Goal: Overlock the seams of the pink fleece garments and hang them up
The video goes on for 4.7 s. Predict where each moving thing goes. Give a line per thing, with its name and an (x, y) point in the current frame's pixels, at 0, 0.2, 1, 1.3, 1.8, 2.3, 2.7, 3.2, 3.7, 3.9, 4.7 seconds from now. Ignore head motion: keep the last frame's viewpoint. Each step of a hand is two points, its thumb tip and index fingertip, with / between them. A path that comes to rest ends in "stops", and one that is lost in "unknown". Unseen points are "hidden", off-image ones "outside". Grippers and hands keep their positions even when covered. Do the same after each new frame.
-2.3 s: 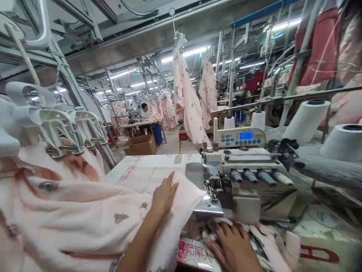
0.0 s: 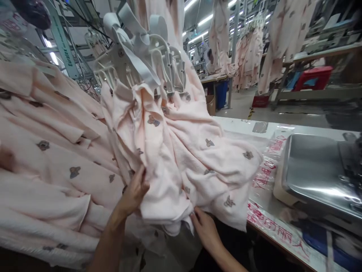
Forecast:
pink fleece garment on clip hanger: (152, 159) (162, 161) (163, 167) (181, 205) (210, 188) (225, 169) (216, 147) (227, 147) (222, 148) (223, 148) (233, 151)
right hand: (193, 211)/(189, 211) (213, 204)/(207, 201) unknown

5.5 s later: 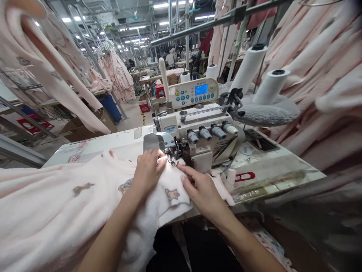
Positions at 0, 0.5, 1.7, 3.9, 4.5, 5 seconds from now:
pink fleece garment on clip hanger: (74, 208) (70, 213) (68, 218) (24, 262) (24, 262) hidden
left hand: (163, 158)/(163, 161) (173, 202)/(182, 196) (158, 155)/(156, 153) unknown
right hand: (184, 177)/(176, 167) (183, 201)/(183, 209) (188, 187)/(180, 184) outside outside outside

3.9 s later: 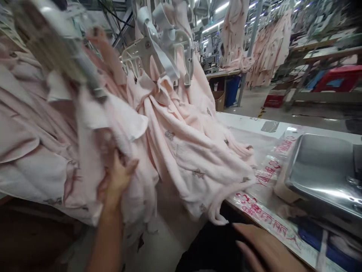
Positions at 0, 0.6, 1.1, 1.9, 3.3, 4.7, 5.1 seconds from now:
pink fleece garment on clip hanger: (113, 144) (165, 150) (173, 158) (193, 147) (214, 154) (211, 145) (212, 147)
left hand: (141, 155)/(133, 148) (176, 212)/(183, 196) (305, 155)/(290, 151) outside outside outside outside/(361, 178)
right hand: (230, 243)/(224, 226) (195, 209)/(187, 204) (220, 241)/(211, 230) outside outside outside outside

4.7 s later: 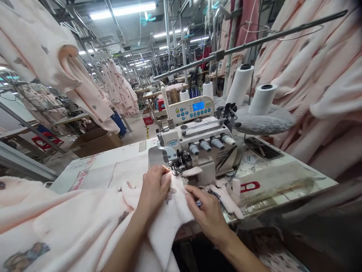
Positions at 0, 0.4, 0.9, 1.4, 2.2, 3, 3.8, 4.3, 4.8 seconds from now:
pink fleece garment on clip hanger: (79, 227) (86, 224) (77, 235) (68, 235) (82, 219) (42, 255) outside stops
left hand: (168, 174)/(171, 176) (167, 169)/(169, 173) (179, 210)/(185, 208) (185, 213)/(190, 208) (160, 156)/(158, 156) (189, 208)/(187, 211) unknown
right hand: (188, 195)/(181, 186) (189, 191)/(180, 179) (188, 206)/(191, 193) (197, 209)/(188, 201) (189, 184)/(184, 183) (195, 193)/(189, 203) unknown

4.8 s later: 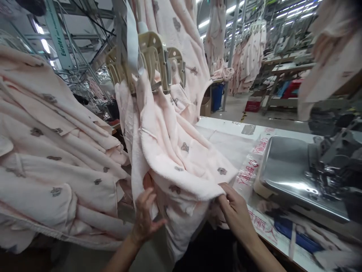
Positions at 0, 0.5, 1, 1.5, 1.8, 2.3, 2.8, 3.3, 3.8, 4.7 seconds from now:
pink fleece garment on clip hanger: (167, 166) (159, 164) (181, 181) (212, 157) (196, 152) (214, 150) (211, 150) (210, 154) (206, 153) (220, 154)
left hand: (160, 216)/(154, 200) (166, 212)/(166, 213) unknown
right hand: (217, 191)/(215, 198) (200, 227)/(195, 214) (292, 251)/(274, 217) (361, 220)/(351, 228) (359, 209)/(349, 210) outside/(357, 205) outside/(356, 201) outside/(358, 201) outside (356, 213)/(337, 191)

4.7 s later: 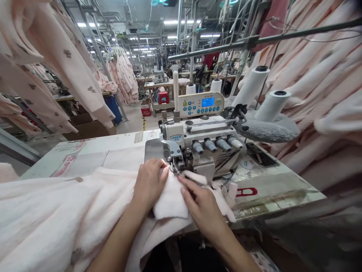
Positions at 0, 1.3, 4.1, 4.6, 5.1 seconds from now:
pink fleece garment on clip hanger: (74, 219) (54, 225) (10, 154) (10, 154) hidden
left hand: (166, 166)/(166, 170) (170, 183)/(171, 179) outside outside (32, 128)/(43, 132)
right hand: (183, 188)/(176, 176) (191, 209)/(185, 209) outside outside outside

